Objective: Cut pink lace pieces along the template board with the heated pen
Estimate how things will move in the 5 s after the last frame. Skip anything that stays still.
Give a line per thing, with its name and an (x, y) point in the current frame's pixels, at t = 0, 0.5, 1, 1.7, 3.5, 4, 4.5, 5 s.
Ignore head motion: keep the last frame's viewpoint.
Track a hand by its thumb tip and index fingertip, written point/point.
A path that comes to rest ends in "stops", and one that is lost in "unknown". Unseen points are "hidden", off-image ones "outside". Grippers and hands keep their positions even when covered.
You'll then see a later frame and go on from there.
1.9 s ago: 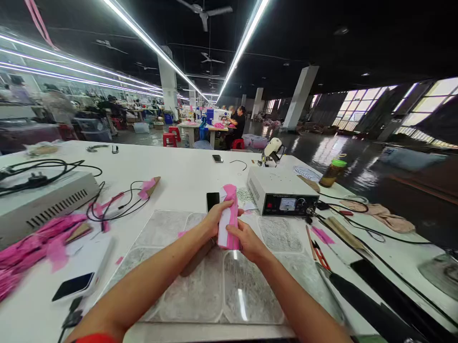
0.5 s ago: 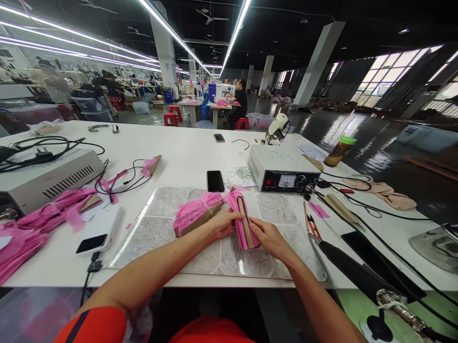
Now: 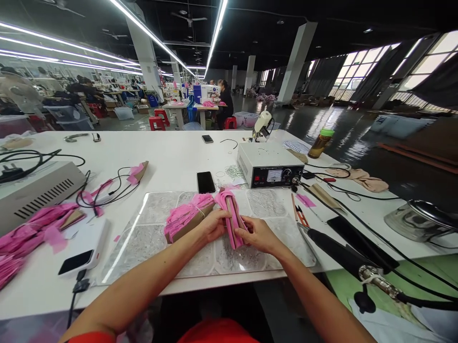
pink fabric stack with white paper and card backing: (232, 219) (233, 221) (234, 221) (235, 223) (238, 217) (241, 217) (243, 224) (264, 179)
left hand: (235, 216)/(233, 213) (233, 219)/(233, 215) (239, 219)/(236, 215) (241, 222)/(237, 217) (230, 196)/(229, 197) (233, 199)/(235, 202) (243, 213)/(244, 202) (253, 187)/(260, 182)
right hand: (234, 229)/(232, 226) (232, 231)/(232, 228) (233, 230)/(233, 230) (233, 223)/(240, 233) (241, 213)/(238, 214) (246, 218)/(243, 217) (247, 205)/(243, 201) (283, 181)/(281, 175)

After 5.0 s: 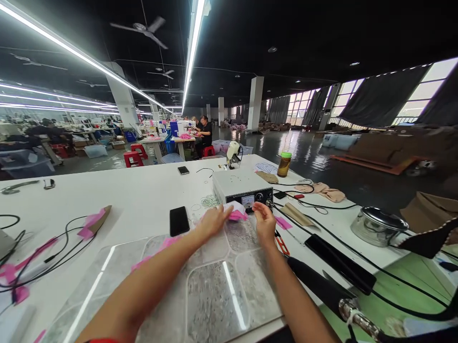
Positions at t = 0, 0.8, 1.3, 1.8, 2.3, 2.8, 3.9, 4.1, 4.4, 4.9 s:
pink fabric stack with white paper and card backing: (235, 212) (232, 225) (236, 227) (231, 232) (229, 234) (232, 238) stops
pink lace stack: (159, 251) (159, 251) (159, 251) (159, 251) (159, 251) (157, 275) (153, 266) (148, 275) (142, 277) outside
brown cardboard template: (169, 276) (169, 276) (169, 276) (169, 276) (169, 276) (162, 303) hidden hidden hidden outside
thin white tie string: (163, 262) (163, 262) (163, 262) (163, 262) (163, 262) hidden hidden hidden (159, 272) (137, 318)
left hand: (228, 221)/(234, 214) (234, 239)/(239, 229) (234, 242)/(238, 227) (240, 244)/(236, 228) (199, 233)/(202, 220) (173, 290)/(159, 267) (157, 282)/(157, 252) (156, 288)/(157, 260) (150, 293)/(152, 260) outside/(137, 329)
right hand: (255, 210)/(253, 203) (252, 231)/(241, 224) (259, 237)/(254, 226) (239, 232)/(237, 222) (236, 231)/(236, 220) (173, 265)/(171, 266) (157, 269)/(163, 274) (148, 282)/(160, 282) (153, 271)/(163, 272) (173, 260)/(186, 260)

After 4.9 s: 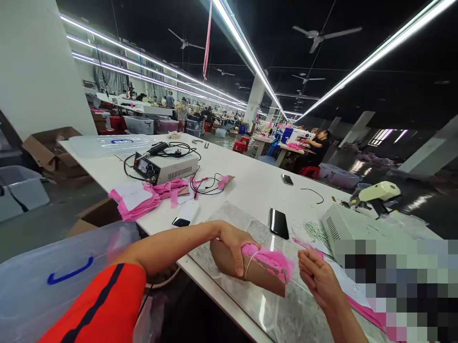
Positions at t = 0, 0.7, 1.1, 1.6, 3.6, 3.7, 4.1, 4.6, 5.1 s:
pink lace stack: (258, 261) (256, 242) (245, 214) hidden (237, 241) (239, 241) (238, 237) stops
brown cardboard template: (250, 272) hidden hidden hidden (256, 248) stops
thread snips with black blades: outside outside outside outside hidden hidden (243, 257) (258, 255) (239, 267)
thin white tie string: (252, 259) (304, 239) hidden hidden hidden hidden hidden hidden hidden
left hand: (240, 278)/(263, 269) (244, 254)/(257, 236) (239, 230)/(242, 211) unknown
right hand: (300, 251)/(301, 259) (308, 242)/(302, 240) (319, 228)/(318, 227) (266, 242)/(264, 230) unknown

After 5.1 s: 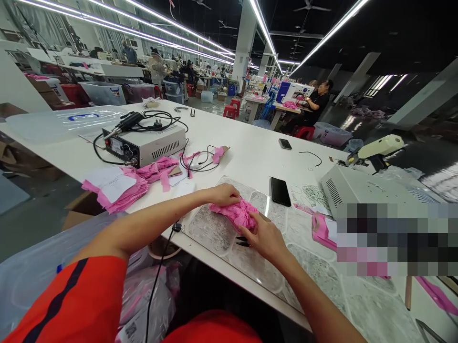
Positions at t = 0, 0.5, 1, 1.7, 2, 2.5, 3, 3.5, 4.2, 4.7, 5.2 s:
pink lace stack: (236, 213) (240, 216) (242, 213) (242, 213) (242, 213) (242, 214) (224, 200) (231, 203) stops
pink lace stack: hidden hidden (292, 224) (331, 281) (324, 279) (345, 299) stops
pink lace stack: hidden hidden hidden hidden hidden hidden hidden hidden (338, 230) (371, 232) hidden
brown cardboard template: (260, 223) (260, 223) (260, 223) (260, 223) (260, 223) (260, 223) hidden hidden (291, 242) (329, 255) (221, 173)
thread snips with black blades: (243, 241) (264, 219) (355, 254) (395, 315) (368, 314) (302, 253) (253, 198) (269, 192) (408, 217) outside hidden
right hand: (242, 224)/(246, 213) (260, 206)/(260, 215) (321, 225)/(324, 236) (383, 305)/(352, 297) (352, 312)/(340, 300) (285, 243)/(276, 247) (241, 198)/(242, 204) (251, 196)/(253, 199) (354, 212)/(356, 212) (395, 212)/(416, 224) unknown

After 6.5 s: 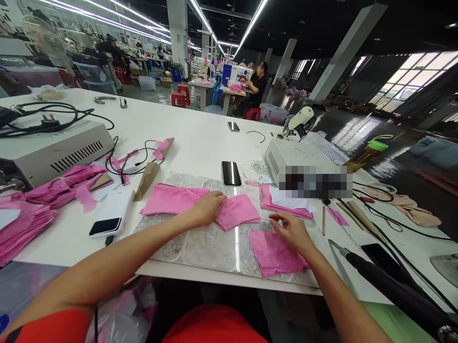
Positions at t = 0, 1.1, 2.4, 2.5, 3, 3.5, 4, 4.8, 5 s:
pink lace stack: (237, 212) (238, 233) (221, 218) (221, 218) (220, 220) (216, 227) (216, 228) (217, 228) (219, 230)
thread snips with black blades: (279, 222) (240, 265) (261, 217) (248, 218) (249, 222) (236, 228) (233, 225) (236, 224) (238, 224)
left hand: (222, 206)/(226, 205) (235, 206)/(233, 200) (214, 247)/(212, 241) (219, 240)/(217, 235) (218, 234)/(217, 232) (219, 229)/(215, 233) (219, 235)/(218, 230) (219, 226)/(214, 233) (220, 226)/(216, 233)
right hand: (271, 221)/(269, 220) (236, 264)/(227, 252) (250, 219)/(246, 215) (242, 223)/(238, 216) (240, 228)/(238, 231) (222, 233)/(225, 244) (225, 234)/(231, 239) (227, 232)/(232, 237) (231, 230)/(233, 234)

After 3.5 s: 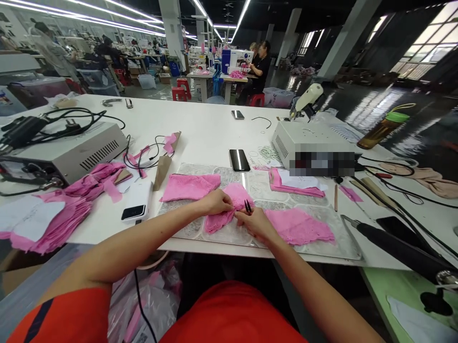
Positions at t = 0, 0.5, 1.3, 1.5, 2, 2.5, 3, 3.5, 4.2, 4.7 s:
pink lace stack: (228, 207) (229, 208) (230, 208) (232, 210) (233, 211) (231, 212) (233, 214) stops
thread snips with black blades: (248, 207) (245, 205) (248, 203) (249, 203) (251, 200) (254, 201) (254, 201) (254, 198) (248, 215) (248, 215)
left hand: (232, 208)/(229, 213) (232, 215)/(231, 211) (231, 207)/(227, 213) (233, 206)/(229, 212) (240, 207)/(233, 209) (237, 209)/(231, 211) (241, 208)/(235, 211) stops
right hand: (235, 212)/(238, 221) (237, 213)/(244, 217) (240, 210)/(245, 215) (243, 209)/(245, 212) (243, 204)/(244, 204) (246, 203)/(247, 200) (246, 202)/(249, 198) (242, 200)/(247, 197) (245, 205)/(240, 215) (244, 207)/(240, 216)

